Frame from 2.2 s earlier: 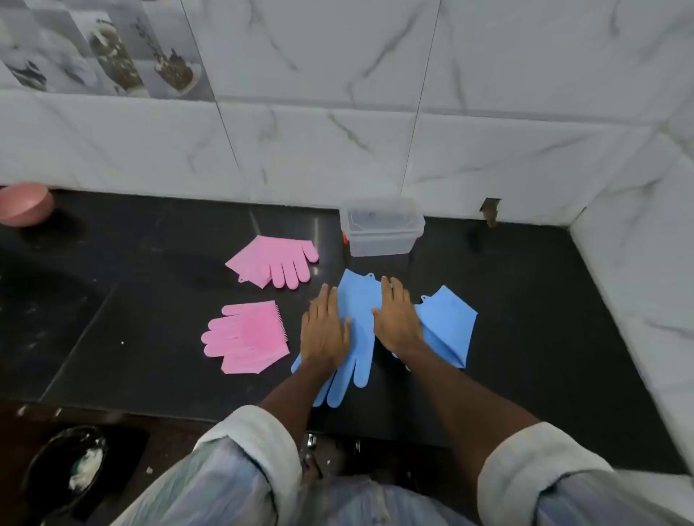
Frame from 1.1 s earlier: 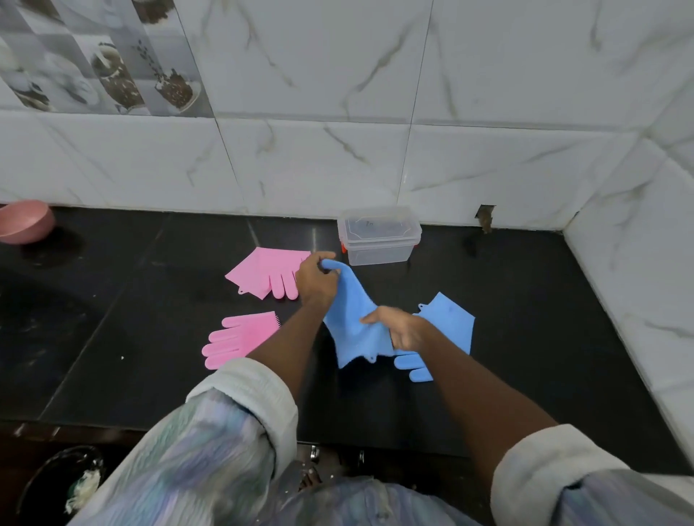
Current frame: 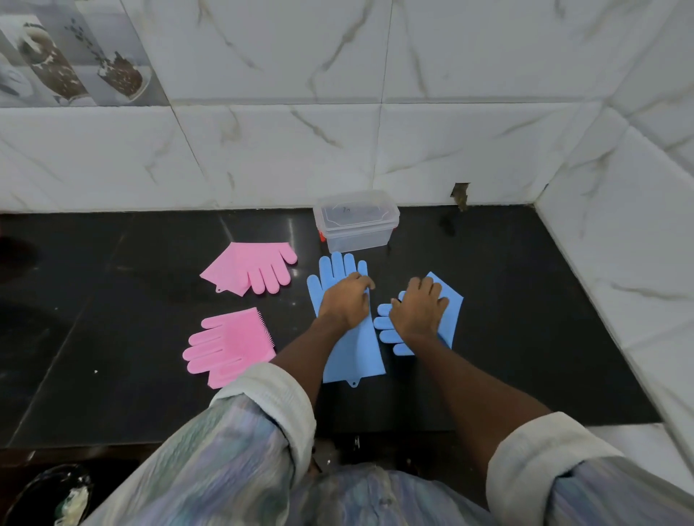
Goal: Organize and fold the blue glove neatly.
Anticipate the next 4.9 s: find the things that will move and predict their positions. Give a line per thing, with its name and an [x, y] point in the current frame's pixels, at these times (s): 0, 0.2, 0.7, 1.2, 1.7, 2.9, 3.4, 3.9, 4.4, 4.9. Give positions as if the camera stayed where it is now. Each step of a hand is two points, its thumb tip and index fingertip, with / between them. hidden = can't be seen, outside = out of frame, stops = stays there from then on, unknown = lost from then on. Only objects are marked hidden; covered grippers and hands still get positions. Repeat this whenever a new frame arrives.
blue silicone glove: [432, 317] [420, 318] [409, 288] [368, 310] [352, 314] [343, 318] [345, 322] [343, 319] [343, 317] [365, 321]
left hand: [365, 292]/[370, 282] [372, 288]/[380, 283] [367, 258]/[403, 305] [357, 284]/[363, 286] [339, 294]/[344, 295] [323, 325]/[326, 319] [313, 314]/[316, 314] [313, 311]/[307, 303] [311, 310]/[307, 299] [337, 311]/[339, 301]
right hand: [397, 298]/[414, 288] [419, 303]/[427, 295] [399, 254]/[398, 267] [398, 255]/[397, 272] [362, 294]/[355, 290] [353, 314]/[358, 299] [365, 303]/[364, 302] [357, 287]/[363, 296] [378, 287]/[368, 284] [388, 296]/[387, 296]

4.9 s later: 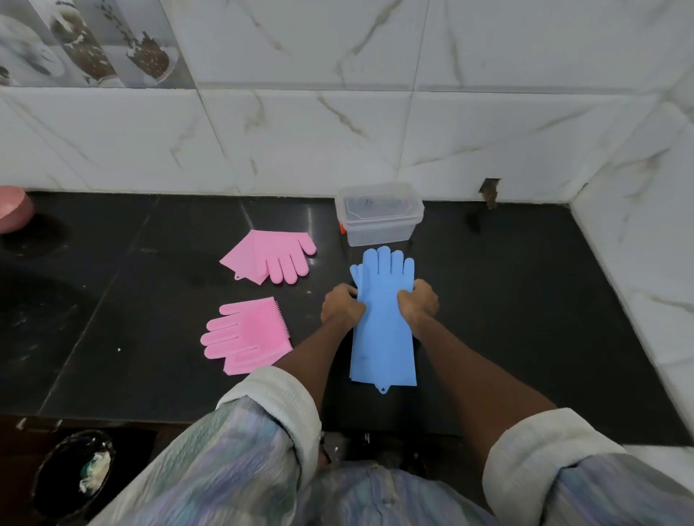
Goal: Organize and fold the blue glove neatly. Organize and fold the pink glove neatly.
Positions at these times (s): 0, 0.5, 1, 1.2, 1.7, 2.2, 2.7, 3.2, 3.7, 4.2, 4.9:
blue silicone glove: [383, 318] [437, 318] [443, 308] stops
pink silicone glove: [248, 335] [248, 335] [242, 337] [243, 335] [293, 344] [360, 313] [374, 304] [371, 326] [363, 327] [363, 337] [363, 337]
pink silicone glove: [268, 255] [268, 255] [268, 255] [268, 255] [268, 255] [268, 255] [268, 255] [268, 255] [268, 255] [268, 253] [320, 284]
left hand: [355, 307]/[358, 297] [406, 309]/[406, 298] [305, 315]/[297, 296] [269, 319]/[243, 308] [306, 325]/[308, 326] [359, 309]/[331, 288] [370, 275]/[383, 287] [354, 332]/[342, 301] [326, 305]/[324, 297] [293, 286]/[289, 268] [336, 255]/[339, 251]
right hand: [408, 295]/[407, 294] [462, 295]/[481, 288] [329, 311]/[319, 309] [286, 330]/[290, 321] [326, 308]/[326, 302] [381, 289]/[375, 296] [396, 250]/[393, 254] [392, 300]/[386, 279] [366, 288]/[365, 269] [340, 279]/[349, 271] [322, 274]/[329, 259]

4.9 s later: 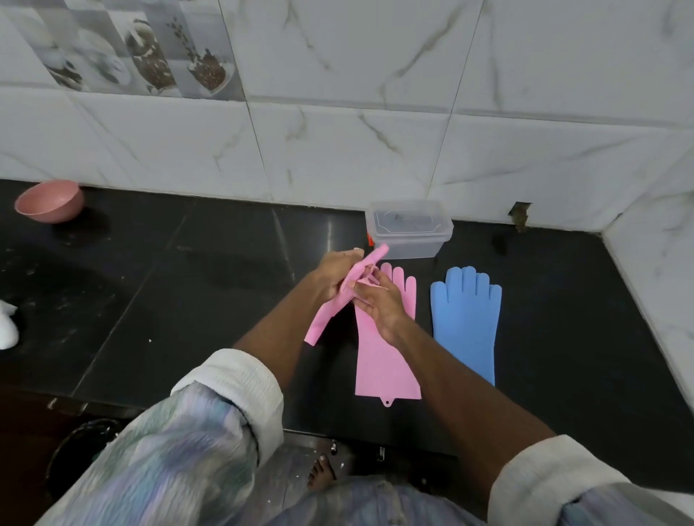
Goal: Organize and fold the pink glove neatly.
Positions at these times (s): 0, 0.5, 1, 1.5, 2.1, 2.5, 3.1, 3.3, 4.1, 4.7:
pink silicone glove: [346, 293] [371, 313] [386, 330] [386, 331] [388, 333] [386, 330] [385, 331] [384, 331] [383, 326] [384, 322]
left hand: [365, 265]/[368, 262] [386, 268]/[367, 270] [385, 329]/[387, 318] [373, 330]/[375, 323] [372, 338]/[372, 333] [367, 330]/[360, 327] [362, 333]/[358, 330] [359, 330]/[353, 329] [349, 360]/[366, 353] [359, 379]/[372, 360]
right hand: [351, 283]/[358, 269] [402, 293]/[391, 281] [401, 310]/[396, 296] [403, 300]/[405, 305] [403, 312]/[408, 299] [386, 348]/[408, 313] [408, 351]/[405, 322] [408, 348]/[405, 320] [406, 352]/[411, 326] [408, 354]/[407, 338]

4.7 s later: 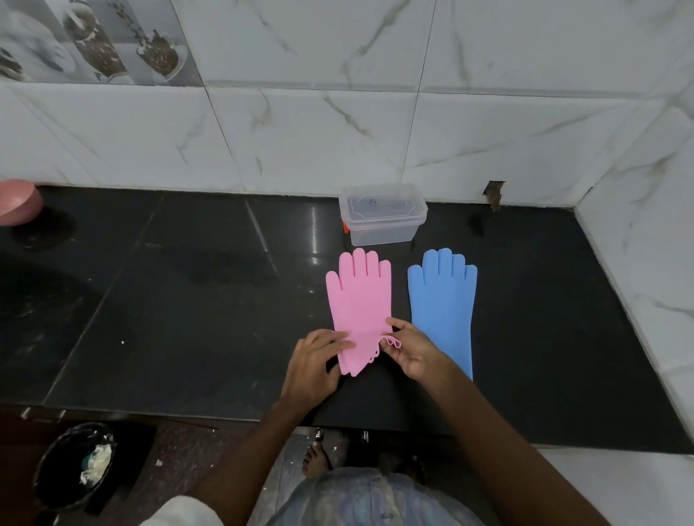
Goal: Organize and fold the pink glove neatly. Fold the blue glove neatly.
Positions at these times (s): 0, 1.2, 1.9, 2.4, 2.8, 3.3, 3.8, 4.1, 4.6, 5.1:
left hand: [338, 367]/[350, 347] [336, 331]/[326, 349] [332, 328]/[335, 321] [328, 338]/[343, 318] [344, 318]/[344, 310] [346, 304]/[330, 301] [364, 310]/[363, 284] [369, 308]/[365, 281] [401, 337]/[415, 331] [409, 341]/[422, 323]
right hand: [386, 339]/[384, 323] [389, 339]/[393, 344] [386, 343]/[372, 323] [395, 335]/[382, 323] [396, 295]/[393, 292] [388, 312]/[385, 286] [377, 320]/[382, 285] [376, 317]/[381, 285] [442, 336]/[470, 318] [451, 343]/[449, 339]

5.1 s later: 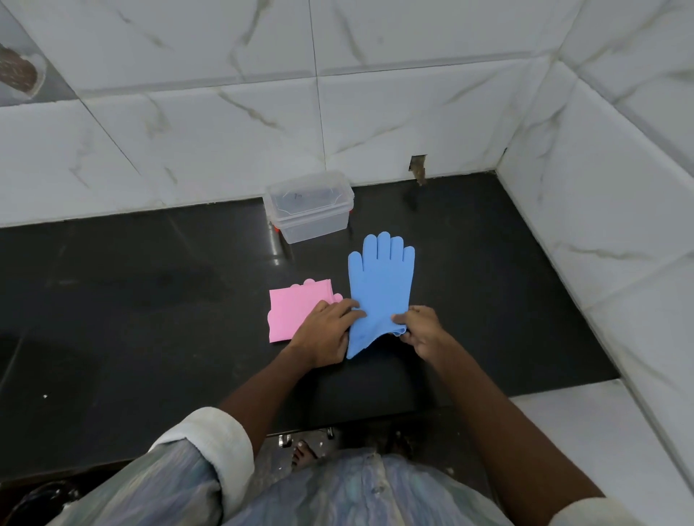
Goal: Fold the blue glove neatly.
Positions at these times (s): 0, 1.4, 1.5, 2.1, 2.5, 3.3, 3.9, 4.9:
blue silicone glove: [381, 295] [374, 298] [375, 298] [373, 300] [374, 299] [376, 297] [371, 302] [369, 305]
left hand: [352, 330]/[363, 309] [358, 307]/[347, 314] [355, 307]/[346, 313] [347, 308]/[350, 295] [347, 312]/[357, 289] [354, 293]/[348, 303] [347, 294]/[338, 293] [369, 310]/[367, 280]
right hand: [394, 323]/[392, 320] [395, 306]/[399, 307] [397, 306]/[403, 311] [403, 319]/[394, 314] [410, 327]/[400, 304] [401, 293]/[402, 305] [399, 291]/[407, 297] [377, 294]/[379, 269]

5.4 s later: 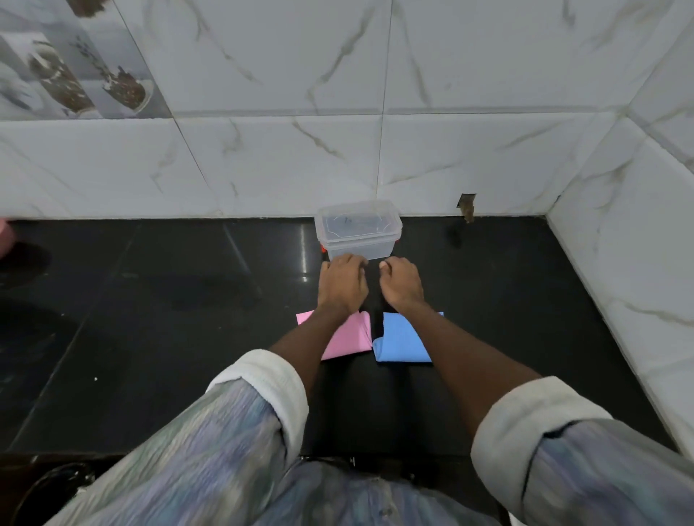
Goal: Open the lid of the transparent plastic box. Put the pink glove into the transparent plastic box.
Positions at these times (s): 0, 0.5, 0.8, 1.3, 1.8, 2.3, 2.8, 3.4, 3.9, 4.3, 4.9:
pink silicone glove: [347, 335] [347, 335] [347, 335] [347, 335] [347, 335] [347, 335] [347, 335] [347, 335] [347, 335] [315, 346] [328, 347]
transparent plastic box: [359, 237] [359, 237] [360, 259] [363, 282] [363, 284] [365, 285] [367, 290] [368, 276] stops
transparent plastic lid: [358, 221] [358, 219] [357, 245] [363, 266] [363, 267] [366, 268] [368, 260] [314, 244] [270, 288] [251, 280] [251, 280]
left hand: [358, 267]/[364, 261] [328, 239]/[325, 239] [323, 255]/[321, 267] [325, 272]/[317, 277] [333, 280]/[319, 276] [337, 281]/[317, 276] [338, 275]/[322, 267] [300, 277]/[300, 273] [262, 313]/[264, 312] [309, 327]/[318, 320] [315, 328]/[323, 325]
right hand: [387, 263]/[387, 270] [385, 228]/[399, 225] [396, 247]/[402, 240] [395, 281]/[410, 281] [362, 285]/[400, 262] [366, 280]/[398, 263] [385, 267]/[414, 257] [334, 233]/[335, 234] [304, 306]/[302, 310] [338, 318]/[339, 314] [333, 341]/[360, 319]

